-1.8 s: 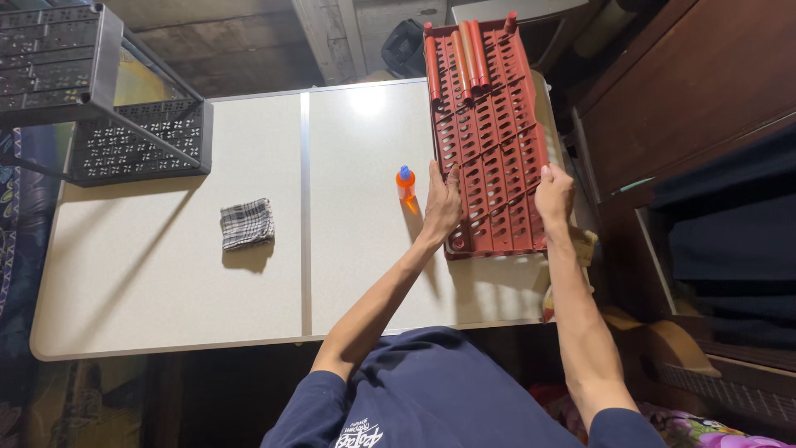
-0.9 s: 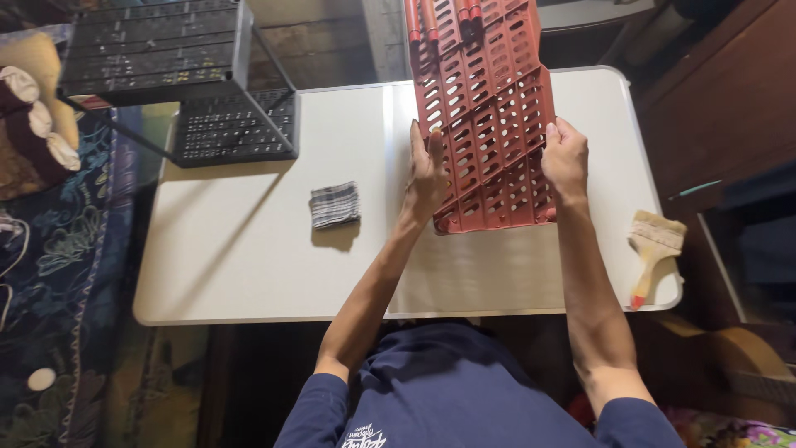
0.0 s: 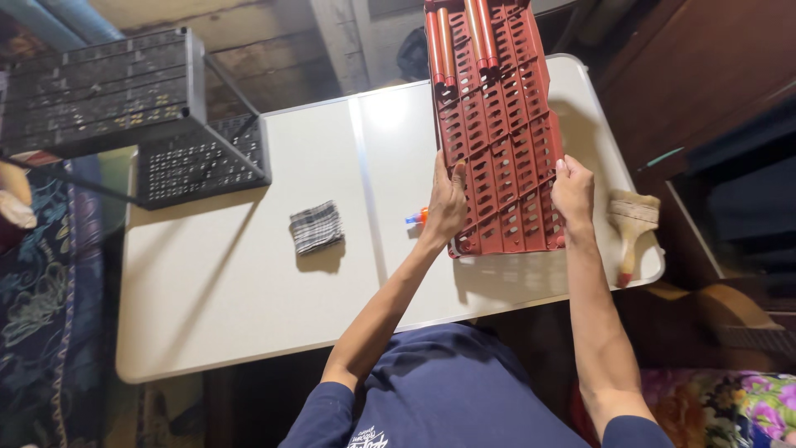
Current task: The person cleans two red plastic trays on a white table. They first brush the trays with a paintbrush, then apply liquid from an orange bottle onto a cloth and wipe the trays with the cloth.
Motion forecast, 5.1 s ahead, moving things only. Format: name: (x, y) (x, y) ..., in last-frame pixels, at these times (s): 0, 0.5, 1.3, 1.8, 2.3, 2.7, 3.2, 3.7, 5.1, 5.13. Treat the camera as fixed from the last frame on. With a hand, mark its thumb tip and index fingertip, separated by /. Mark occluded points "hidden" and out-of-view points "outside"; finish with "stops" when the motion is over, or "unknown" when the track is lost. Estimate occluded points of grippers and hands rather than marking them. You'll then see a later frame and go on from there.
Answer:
red plastic tray with tubes: (496, 131) (555, 147) (560, 147) (556, 146) (553, 151) (550, 151) (512, 152) (459, 167) (439, 185) (439, 185)
left hand: (459, 164)/(444, 148) (523, 162)/(515, 153) (508, 183)/(497, 161) (517, 173)/(502, 157) (504, 174)/(491, 158) (479, 163)/(475, 152) (580, 165)/(551, 149) (504, 187)/(503, 185) (557, 123)/(557, 106) (559, 123)/(558, 106)
right hand: (561, 159)/(551, 161) (609, 171)/(600, 175) (623, 168)/(609, 166) (619, 167)/(605, 167) (613, 168)/(598, 171) (609, 172)/(594, 173) (548, 198)/(543, 197) (545, 191)/(537, 189) (560, 121)/(544, 122) (555, 125)/(543, 123)

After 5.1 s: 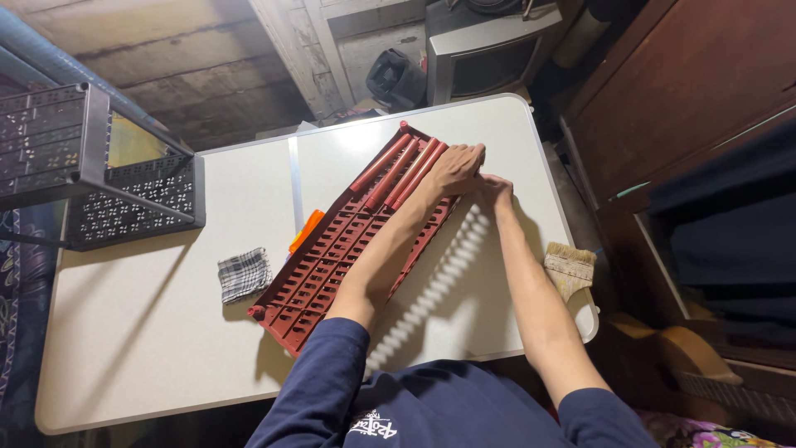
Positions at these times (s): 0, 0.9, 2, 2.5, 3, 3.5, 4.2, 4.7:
red plastic tray with tubes: (364, 236) (368, 252) (285, 262) (278, 258) (296, 248) (266, 254) (276, 252) (289, 252)
red plastic tray: hidden (378, 257) (378, 257) (381, 247) (428, 230) (423, 225) stops
orange bottle with blue cap: (307, 230) (307, 230) (307, 230) (307, 230) (307, 230) (315, 242) (353, 230) (353, 230)
checkered cloth: (244, 275) (244, 275) hidden hidden hidden hidden hidden (220, 283)
left hand: (479, 179)/(478, 163) (382, 192)/(375, 184) (206, 248)/(215, 237) (200, 253)/(204, 240) (220, 252)/(223, 241) (187, 268)/(192, 260) (200, 260)/(205, 252) (204, 279)/(197, 270)
right hand: (483, 176)/(473, 173) (470, 188)/(473, 177) (364, 179)/(374, 175) (398, 261)/(405, 241) (462, 226)/(453, 204) (323, 254)/(305, 249) (300, 246)/(300, 220) (319, 239)/(319, 216)

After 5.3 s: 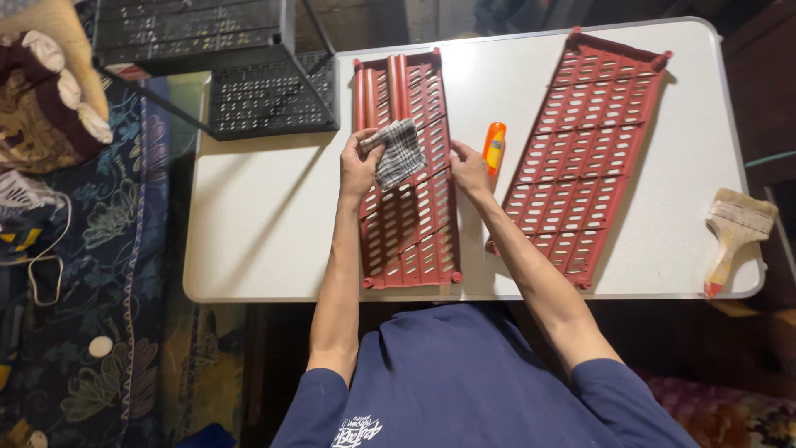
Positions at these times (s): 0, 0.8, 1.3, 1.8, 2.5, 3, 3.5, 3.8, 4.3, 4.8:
red plastic tray: (582, 157) (582, 157) (596, 171) (585, 164) (584, 157) stops
checkered cloth: (397, 152) (642, 163) (639, 158) (598, 174) (575, 175) (557, 170) (532, 155) (532, 157) (542, 146) (495, 141)
wooden paintbrush: (735, 230) (735, 230) (735, 230) (735, 230) (735, 230) (735, 230) (735, 230) (735, 230) (730, 243) (654, 141)
left hand: (381, 145)/(377, 131) (554, 174)/(553, 148) (569, 195)/(568, 172) (567, 198)/(558, 177) (578, 177)/(566, 161) (563, 165)/(541, 143) (526, 148)/(511, 128) (528, 153)/(513, 121) (540, 147)/(524, 107) (493, 144)/(470, 124)
right hand: (450, 152)/(451, 138) (663, 168)/(677, 158) (670, 160)/(682, 144) (637, 157)/(626, 152) (610, 159)/(596, 151) (597, 152)/(581, 148) (577, 149)/(577, 139) (621, 173)/(645, 155) (698, 239)/(745, 228) (671, 159)/(695, 135)

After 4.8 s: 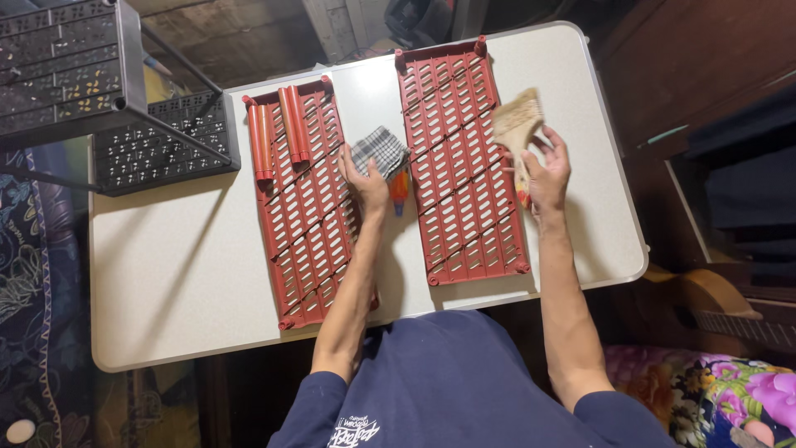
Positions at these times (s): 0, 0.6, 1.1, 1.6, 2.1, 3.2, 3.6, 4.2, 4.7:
wooden paintbrush: (519, 134) (496, 139) (495, 90) (484, 50) (483, 66) (445, 63) (423, 60) (435, 63) (426, 74)
left hand: (369, 159)/(342, 143) (459, 166)/(442, 134) (459, 170)/(440, 137) (460, 168)/(441, 136) (460, 169)/(441, 137) (463, 178)/(443, 144) (464, 180)/(444, 147) (421, 178)/(418, 131) (416, 176)/(409, 131)
right hand: (524, 154)/(541, 129) (491, 173)/(486, 150) (497, 91)/(499, 85) (491, 58)/(487, 57) (485, 59)/(489, 49) (448, 49)/(459, 39) (424, 55)/(432, 46) (437, 54)/(441, 50) (432, 59)/(432, 57)

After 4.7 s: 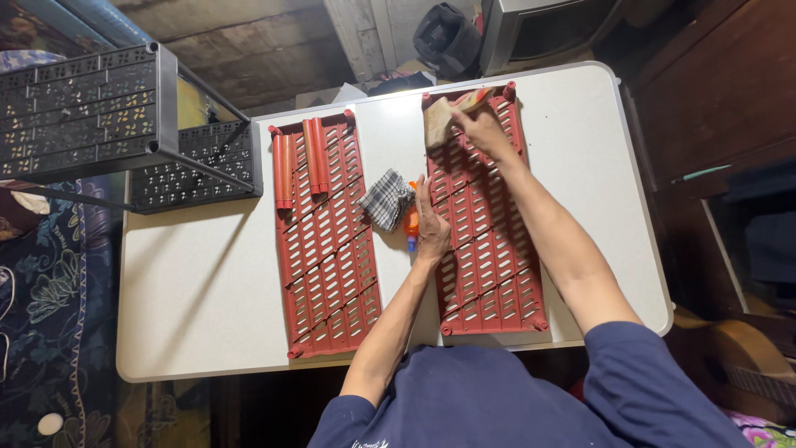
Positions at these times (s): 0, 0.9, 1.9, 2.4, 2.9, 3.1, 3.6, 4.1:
wooden paintbrush: (449, 117) (428, 56) (459, 55) (550, 63) (558, 54) (537, 75) (523, 112) (546, 133)
left hand: (432, 218)/(427, 176) (435, 221)/(435, 182) (447, 209)/(447, 180) (486, 207)/(471, 176) (487, 209)/(472, 179) stops
right hand: (455, 106)/(456, 102) (436, 70)/(427, 64) (466, 72)/(459, 62) (542, 79)/(550, 66) (547, 67)/(556, 54) (541, 75)/(548, 65) (525, 101)/(532, 91) (551, 132)/(558, 122)

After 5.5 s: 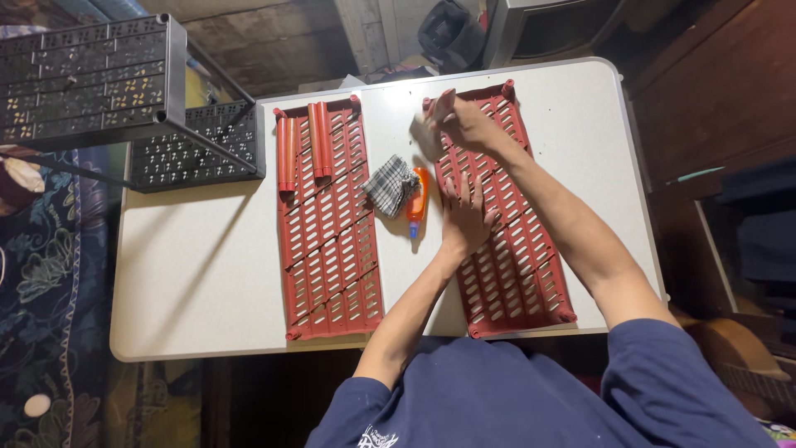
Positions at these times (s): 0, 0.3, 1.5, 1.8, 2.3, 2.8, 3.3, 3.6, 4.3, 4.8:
red plastic tray: (496, 209) (500, 211) (491, 209) (492, 210) (492, 210) (492, 208) (484, 185) (489, 184) (501, 176) (520, 180)
wooden paintbrush: (432, 124) (478, 111) (552, 111) (555, 87) (539, 94) (530, 61) (548, 189) (561, 185) (588, 205) (624, 205)
left hand: (495, 214)/(476, 180) (501, 221)/(475, 181) (491, 216)/(467, 178) (492, 219)/(469, 179) (492, 215)/(471, 177) (493, 213)/(471, 174) (490, 198)/(466, 161) (490, 210)/(474, 174) (505, 220)/(495, 183) (495, 246)/(489, 207)
right hand: (437, 125)/(436, 116) (485, 115)/(488, 105) (549, 113)/(557, 103) (570, 86)/(577, 83) (555, 92)/(561, 86) (531, 62)/(540, 52) (546, 187)/(556, 177) (565, 177)/(572, 169) (595, 216)/(614, 211) (632, 212)/(650, 203)

